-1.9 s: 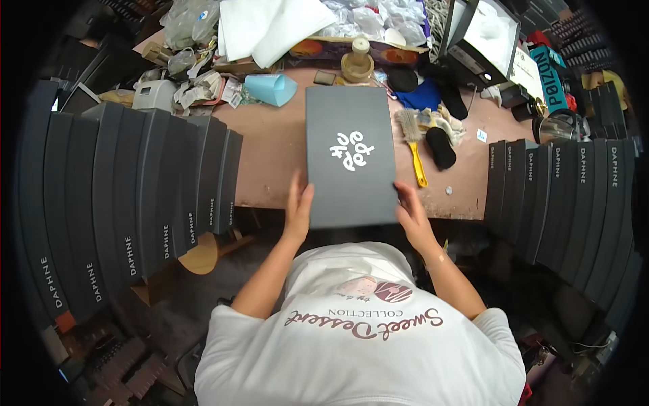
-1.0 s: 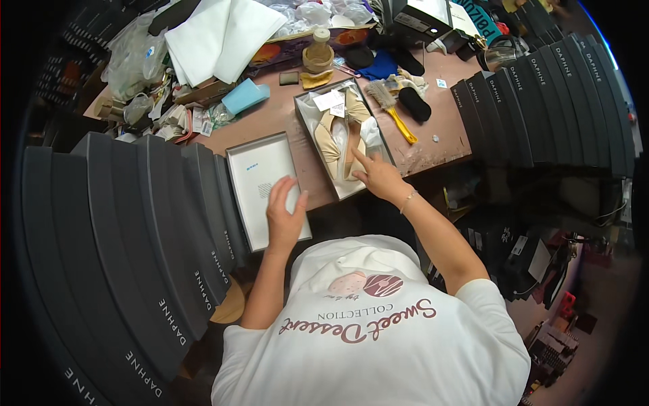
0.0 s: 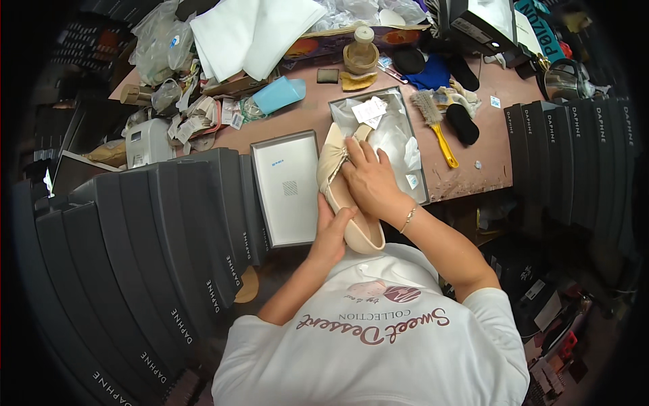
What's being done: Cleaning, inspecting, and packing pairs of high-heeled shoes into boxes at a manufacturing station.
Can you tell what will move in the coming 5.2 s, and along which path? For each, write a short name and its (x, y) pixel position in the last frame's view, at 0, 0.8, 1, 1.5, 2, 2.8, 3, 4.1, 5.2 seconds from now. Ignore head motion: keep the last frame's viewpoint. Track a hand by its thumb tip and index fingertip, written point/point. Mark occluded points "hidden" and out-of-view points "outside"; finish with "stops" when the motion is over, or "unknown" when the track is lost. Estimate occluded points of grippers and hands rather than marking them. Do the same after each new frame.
beige high-heeled shoe: (347, 190) (293, 165) (293, 165) (293, 165) (293, 165) (293, 165) (293, 165) (297, 171) (329, 206)
beige high-heeled shoe: (362, 133) (362, 133) (358, 156) (358, 203) (362, 192) (360, 211) (366, 212) (388, 149) (399, 160)
left hand: (352, 208)/(336, 181) (288, 185)/(273, 170) (342, 172)/(342, 163) (341, 163)/(368, 184) (332, 192)/(376, 187) (351, 198)/(379, 204) (360, 207)/(388, 211) (291, 190)/(295, 176) (341, 208)/(357, 227)
right hand: (353, 179)/(350, 168) (361, 162)/(372, 145) (350, 161)/(356, 155) (395, 248)/(393, 237) (389, 203)/(389, 188) (364, 204)/(368, 189) (363, 191)/(375, 145) (399, 179)/(402, 170) (404, 188)/(400, 161)

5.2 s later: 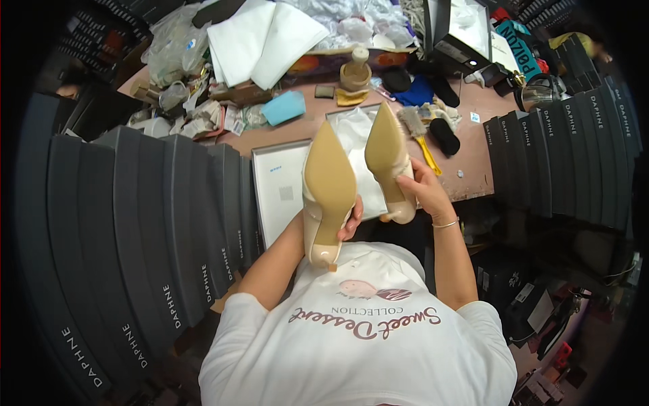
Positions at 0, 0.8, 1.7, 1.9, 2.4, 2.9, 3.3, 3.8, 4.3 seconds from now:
beige high-heeled shoe: (328, 195) (365, 209) (375, 195) (360, 208) (347, 215) (367, 216) (376, 217) (364, 213) (347, 208)
beige high-heeled shoe: (388, 160) (394, 146) stops
black oval sponge: (443, 137) (443, 137) (441, 140) (435, 159) (442, 141) stops
small yellow and white cleaning cloth: (442, 111) (442, 111) (442, 111) (442, 111) (442, 111) (438, 107) (432, 97) (389, 181) (399, 97)
left hand: (339, 195)/(353, 216) (364, 176)/(380, 171) (358, 155)/(380, 144) (344, 170)/(368, 159) (326, 177)/(346, 161) (348, 180)/(360, 168) (361, 180)/(371, 168) (347, 173)/(367, 168) (330, 172)/(347, 161)
right hand: (395, 182)/(390, 161) (488, 105)/(482, 105) (440, 138)/(441, 127) (433, 155)/(436, 145) (432, 125)/(433, 112) (440, 116)/(440, 108) (433, 112)/(442, 105) (393, 192)/(393, 176) (393, 102)/(390, 98)

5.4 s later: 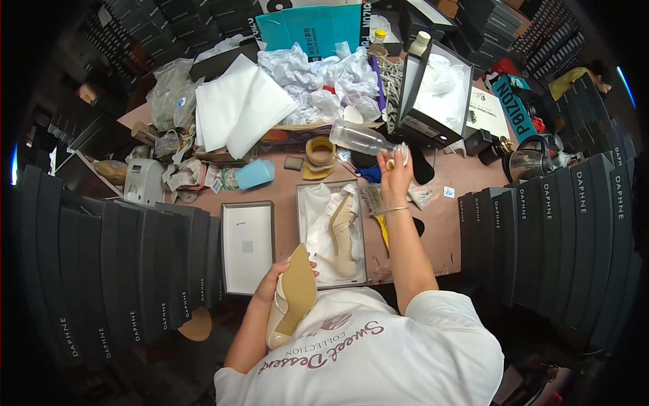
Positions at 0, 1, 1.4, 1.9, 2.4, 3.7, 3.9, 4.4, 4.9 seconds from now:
beige high-heeled shoe: (292, 294) (283, 281) (298, 294) (295, 294) stops
small yellow and white cleaning cloth: (398, 157) (323, 155) (274, 253) (261, 249) (255, 256) (269, 254) (262, 257) (275, 255) (281, 264)
clear plastic bottle with white cap: (362, 140) (321, 146) stops
left hand: (287, 262)/(308, 253) (258, 252)/(277, 233) (276, 263)/(290, 247) (263, 263)/(276, 245) (251, 265)/(275, 247) (264, 265)/(286, 251) (251, 265)/(279, 249) (259, 262)/(282, 248) (269, 263)/(291, 246)
right hand: (398, 150)/(400, 143) (329, 143)/(327, 136) (284, 255)/(293, 251) (277, 259)/(282, 254) (272, 262)/(274, 258) (293, 288)/(293, 285) (281, 285)/(282, 281) (304, 313)/(303, 308) (309, 314)/(312, 315)

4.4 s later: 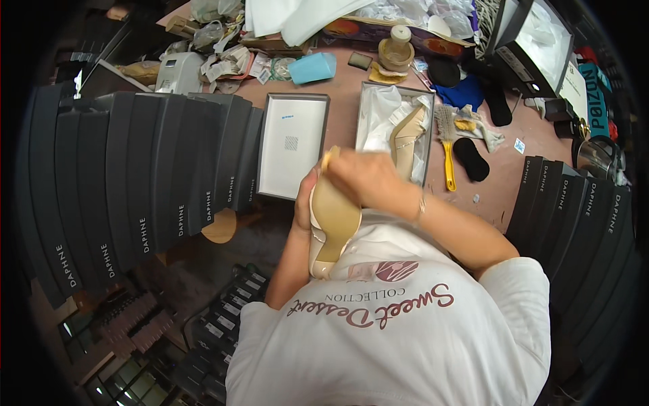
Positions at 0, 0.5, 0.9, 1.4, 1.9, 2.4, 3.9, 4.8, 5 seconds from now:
beige high-heeled shoe: (334, 213) (337, 211) (328, 203) (324, 207) (290, 141) stops
beige high-heeled shoe: (405, 141) (405, 141) (405, 141) (405, 141) (405, 141) (372, 134) (341, 209) (345, 211) (348, 211)
small yellow and white cleaning cloth: (330, 157) (340, 171) (308, 207) (337, 217) (443, 162) (456, 136) (349, 174) (357, 199) (385, 139)
left hand: (304, 164)/(332, 151) (316, 166)/(346, 151) (291, 164)/(330, 147) (301, 165)/(334, 149) (360, 138)/(352, 101) (360, 132)/(366, 112) (332, 163)/(358, 144) (326, 164)/(360, 150) (335, 164)/(370, 149)
right hand: (346, 235)/(346, 229) (352, 238)/(356, 240) (320, 195)/(320, 192) (349, 230)/(352, 226) (448, 149)/(443, 157) (465, 121)/(458, 129) (348, 205)/(357, 201) (364, 217)/(372, 212) (389, 120)/(382, 130)

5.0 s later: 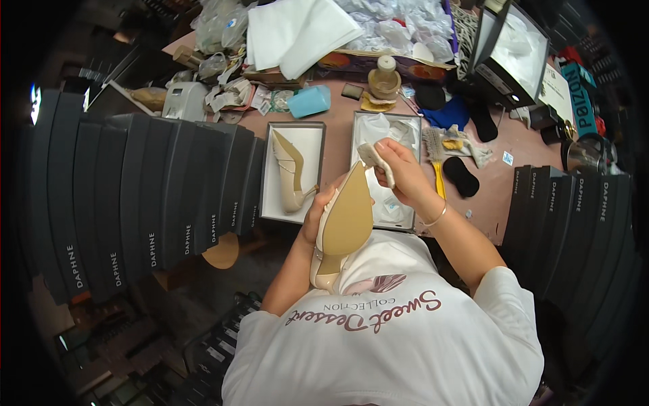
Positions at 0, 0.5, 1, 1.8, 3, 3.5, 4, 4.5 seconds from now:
beige high-heeled shoe: (342, 225) (333, 209) (346, 208) (327, 212) (340, 234) (331, 226) (328, 227) (334, 225)
small yellow and white cleaning cloth: (375, 161) (407, 95) (407, 63) (419, 60) (329, 169) (331, 179) (338, 186) (335, 159)
left hand: (330, 186)/(362, 172) (315, 170)/(346, 171) (327, 167)/(348, 164) (306, 176)/(335, 165) (315, 193)/(336, 177) (310, 190)/(338, 179) (304, 188)/(331, 172) (317, 185)/(349, 178)
right hand: (378, 144)/(372, 154) (400, 94)/(400, 84) (393, 78)/(389, 58) (402, 70)/(402, 52) (331, 215)/(337, 210) (335, 207)/(340, 204) (344, 199)/(347, 196) (342, 164)/(345, 160)

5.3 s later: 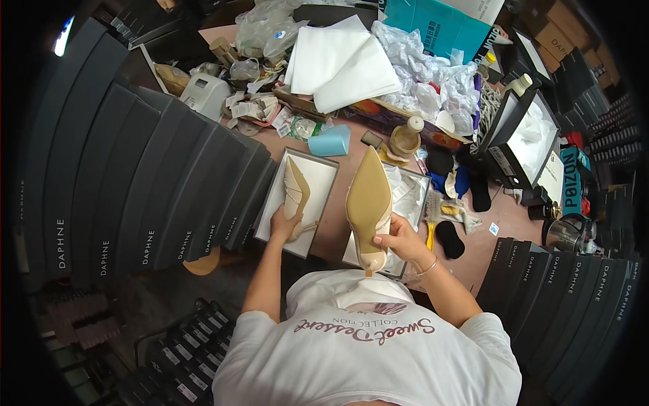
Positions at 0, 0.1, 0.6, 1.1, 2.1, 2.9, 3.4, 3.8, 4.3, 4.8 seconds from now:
beige high-heeled shoe: (295, 196) (301, 192) (341, 223) (302, 181) stops
beige high-heeled shoe: (369, 208) (375, 206) (393, 222) (355, 225) (358, 241) (345, 285) (346, 281) (343, 261) (326, 225) (319, 229)
small yellow and white cleaning cloth: (451, 184) (451, 184) (451, 184) (451, 184) (403, 219) (355, 275) (363, 262) (355, 257) (430, 185) (430, 201)
left hand: (302, 215)/(290, 204) (305, 216)/(301, 206) (334, 266)/(342, 246) (320, 193)/(339, 181) (361, 201)/(385, 208) (368, 249)/(389, 251) (363, 242)/(384, 243) (346, 222)/(369, 214) (306, 180)/(338, 184) (286, 183)/(316, 183)
right hand: (374, 238)/(368, 218) (380, 235)/(374, 214) (388, 255)/(380, 236) (359, 251)/(346, 228) (415, 231)/(406, 214) (365, 290)/(358, 281) (371, 269)/(366, 262) (358, 263)/(360, 260) (419, 203)/(431, 175) (344, 282)/(352, 223)

